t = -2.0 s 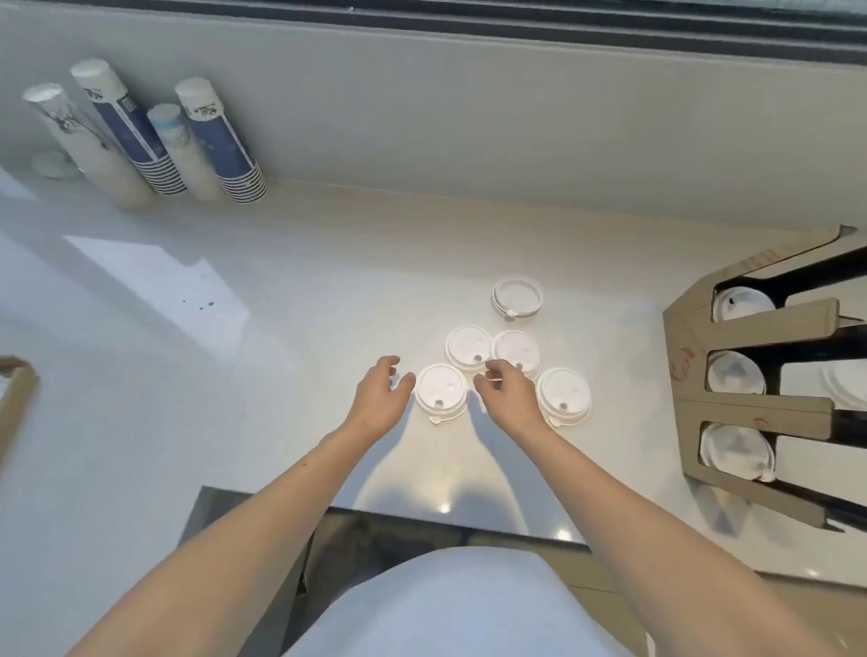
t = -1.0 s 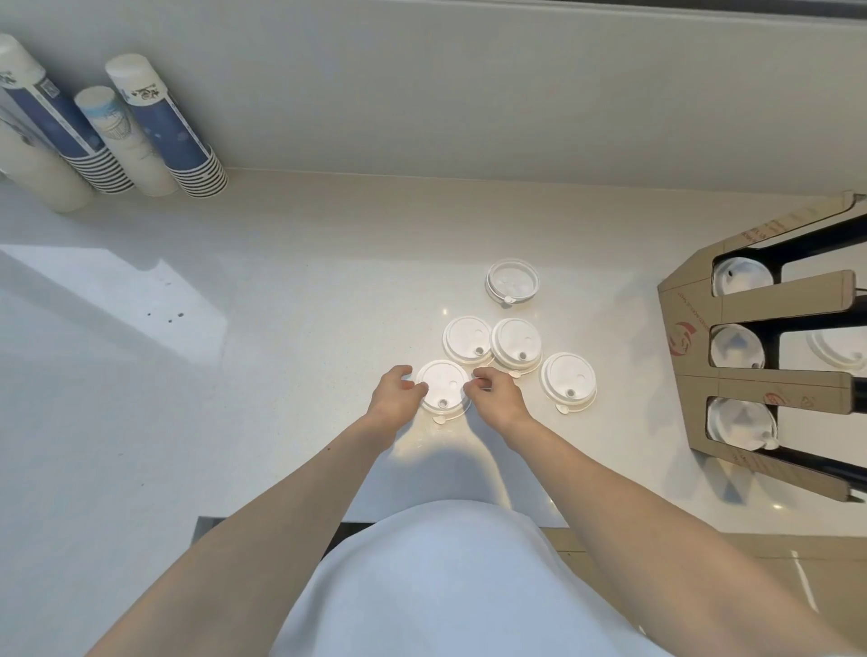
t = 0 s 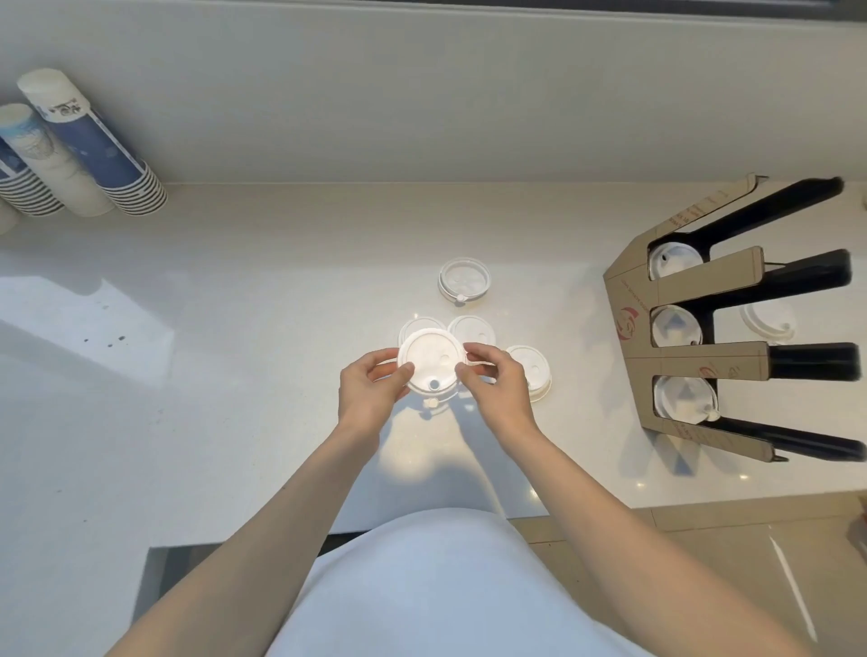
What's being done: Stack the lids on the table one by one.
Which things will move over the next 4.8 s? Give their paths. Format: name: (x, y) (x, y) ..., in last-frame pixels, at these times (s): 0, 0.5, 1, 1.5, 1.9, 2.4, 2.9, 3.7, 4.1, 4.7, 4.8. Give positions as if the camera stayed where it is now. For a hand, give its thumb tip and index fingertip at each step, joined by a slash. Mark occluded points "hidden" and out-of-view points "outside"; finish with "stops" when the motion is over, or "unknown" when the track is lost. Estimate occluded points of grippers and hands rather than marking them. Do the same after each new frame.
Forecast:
white plastic cup lid: (432, 360) (450, 370) (464, 369) (452, 372) (441, 370) (444, 376) hidden hidden hidden hidden hidden
white plastic cup lid: (528, 368) (521, 368) (519, 367) (514, 356) (477, 361) (460, 370) (457, 372) (454, 372) (448, 369) (433, 363) (428, 361)
left hand: (410, 367)/(402, 355) (428, 378)/(419, 368) (442, 377)/(430, 367) (433, 381)/(419, 369) (428, 380)/(416, 366) (429, 384)/(418, 370) (431, 378)/(418, 372) (424, 385)/(417, 366) (423, 385)/(410, 367) (408, 380)/(397, 370) (405, 377)/(393, 367)
right hand: (461, 366)/(464, 346) (517, 376)/(535, 344) (517, 390)/(532, 362) (512, 383)/(531, 337) (479, 396)/(489, 356) (466, 405)/(471, 369) (483, 379)/(476, 364) (482, 373)/(483, 348) (480, 372)/(482, 357) (483, 350)/(486, 337) (482, 344)/(489, 330)

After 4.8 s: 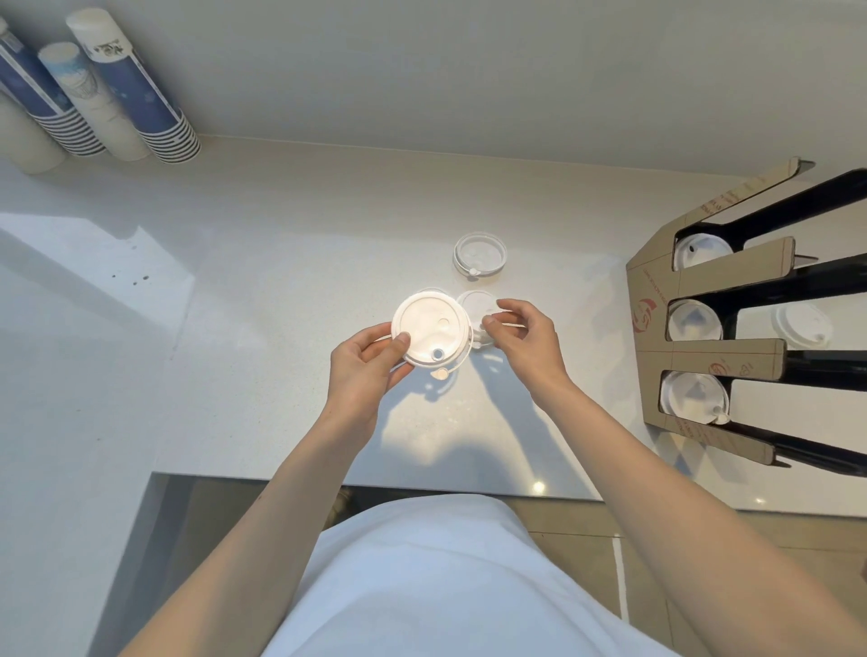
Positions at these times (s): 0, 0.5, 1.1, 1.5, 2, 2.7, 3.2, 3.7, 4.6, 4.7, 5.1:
white plastic cup lid: (431, 328) (422, 320) (417, 316) (410, 317) (399, 316) (406, 320) hidden hidden hidden hidden hidden
white plastic cup lid: (478, 312) (478, 312) (478, 315) (476, 297) (432, 302) (419, 307) stops
left hand: (404, 339)/(395, 330) (399, 330)/(389, 324) (394, 327)/(384, 321) (388, 325)/(376, 320) (381, 323)/(379, 316) (366, 306)/(391, 311) (388, 314)/(392, 306) (380, 318)/(391, 306) (395, 330)/(400, 299) (393, 331)/(400, 300) (390, 330)/(391, 300)
right hand: (488, 317)/(497, 305) (473, 332)/(490, 287) (475, 334)/(490, 298) (471, 323)/(486, 282) (433, 337)/(440, 287) (439, 313)/(427, 292) (441, 314)/(438, 281) (428, 318)/(436, 280) (439, 319)/(440, 282) (440, 319)/(441, 282) (436, 326)/(441, 287)

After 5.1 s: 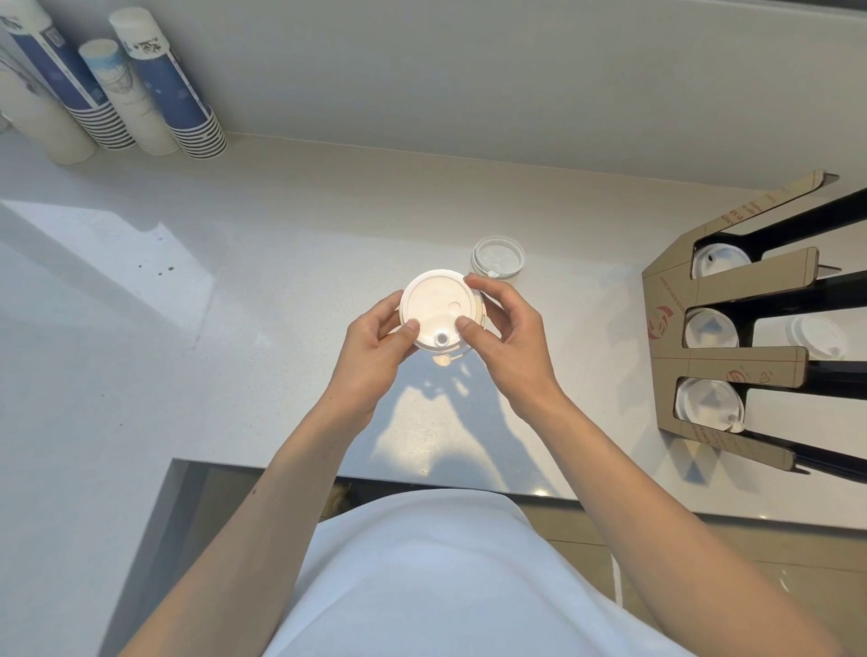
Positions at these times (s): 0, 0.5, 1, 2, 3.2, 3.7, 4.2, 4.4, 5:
white plastic cup lid: (440, 307) (441, 307) (415, 306) (403, 301) (391, 297) (396, 293) (412, 297) hidden hidden
white plastic cup lid: hidden hidden hidden (451, 308) (458, 269) (424, 283) (429, 288) stops
left hand: (414, 325)/(415, 296) (411, 320)/(406, 298) (387, 316)/(385, 305) (379, 314)/(371, 310) (370, 308)/(360, 302) (381, 305)/(373, 295) (383, 303)/(393, 291) (402, 299)/(389, 284) (397, 301)/(401, 283)
right hand: (460, 323)/(466, 284) (460, 310)/(470, 288) (467, 297)/(469, 285) (441, 331)/(462, 301) (451, 296)/(469, 262) (421, 316)/(433, 279) (454, 291)/(453, 269) (455, 292)/(456, 266) (453, 299)/(461, 270)

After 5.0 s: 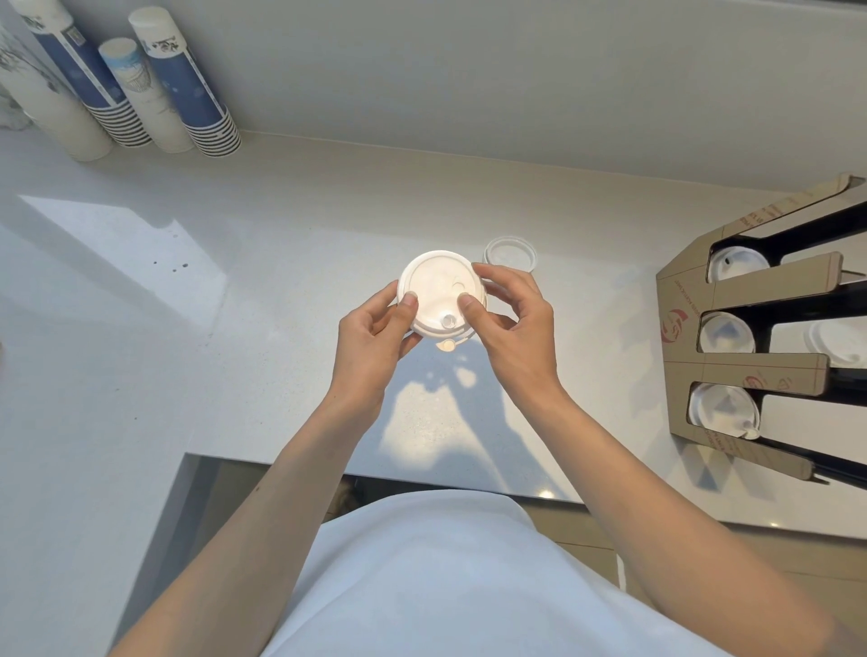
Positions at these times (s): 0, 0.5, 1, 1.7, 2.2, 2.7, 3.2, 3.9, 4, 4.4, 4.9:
white plastic cup lid: (442, 290) (443, 294) (458, 292) (461, 264) (469, 255) (471, 263) (469, 282) (444, 294) (437, 292) (421, 294) (420, 295)
white plastic cup lid: (509, 255) (509, 255) (509, 255) (509, 255) (513, 254) (518, 269) (531, 257) (499, 257) (492, 256) (469, 274) (458, 295)
left hand: (409, 299)/(412, 282) (406, 301)/(410, 280) (434, 303)/(426, 281) (442, 276)/(428, 263) (452, 266)/(437, 255) (454, 273)/(438, 263) (456, 293)/(436, 282) (435, 308)/(417, 291) (424, 306)/(408, 289) (407, 308)/(398, 287) (410, 317)/(398, 283)
right hand: (464, 298)/(472, 269) (469, 298)/(474, 272) (486, 292)/(495, 269) (521, 281)/(524, 264) (526, 279)/(520, 279) (524, 287)/(520, 290) (544, 264)/(544, 267) (517, 284)/(537, 232) (511, 283)/(521, 238) (497, 279)/(507, 261) (482, 293)/(494, 287)

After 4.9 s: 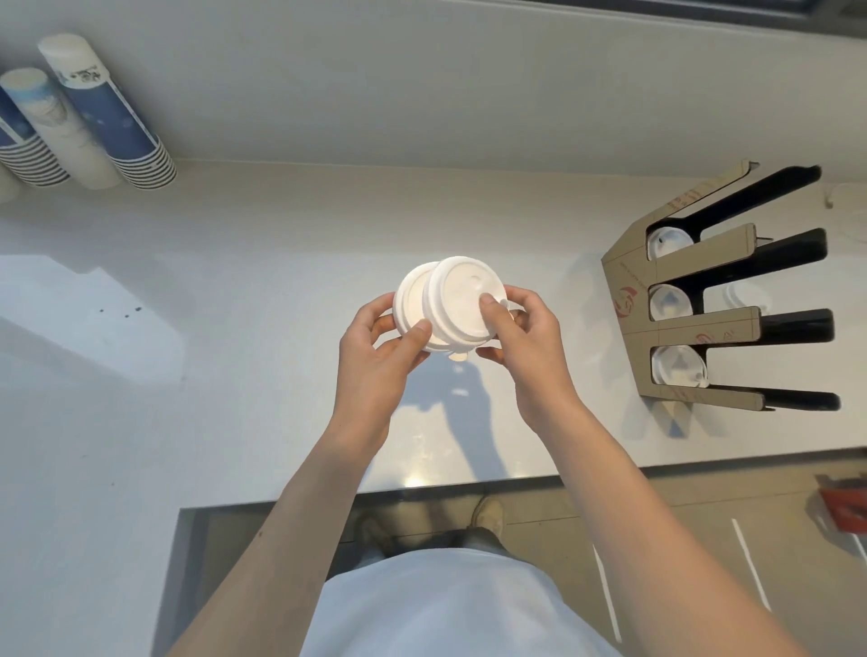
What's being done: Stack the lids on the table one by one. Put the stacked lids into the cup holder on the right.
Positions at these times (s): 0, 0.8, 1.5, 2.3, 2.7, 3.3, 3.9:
white plastic cup lid: (465, 299) (553, 286) (553, 284) (563, 281) (574, 275) (707, 275) (835, 323)
left hand: (425, 326)/(403, 295) (548, 317)/(490, 264) (522, 286)/(495, 255) (496, 262)/(514, 250) (540, 278)/(514, 258) (668, 274)/(647, 257) (786, 324)/(748, 312)
right hand: (487, 294)/(491, 287) (563, 270)/(571, 281) (583, 270)/(578, 265) (576, 294)/(585, 259) (593, 292)/(599, 264) (726, 287)/(723, 269) (851, 320)/(841, 313)

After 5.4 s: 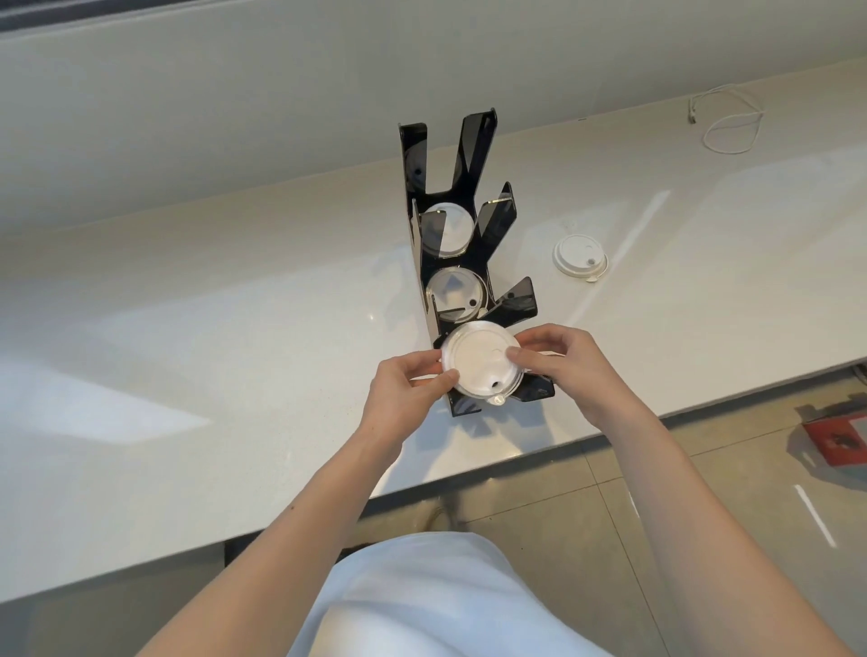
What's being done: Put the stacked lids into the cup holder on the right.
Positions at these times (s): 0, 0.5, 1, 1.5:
right hand: (509, 352)/(512, 343) (496, 364)/(501, 353) stops

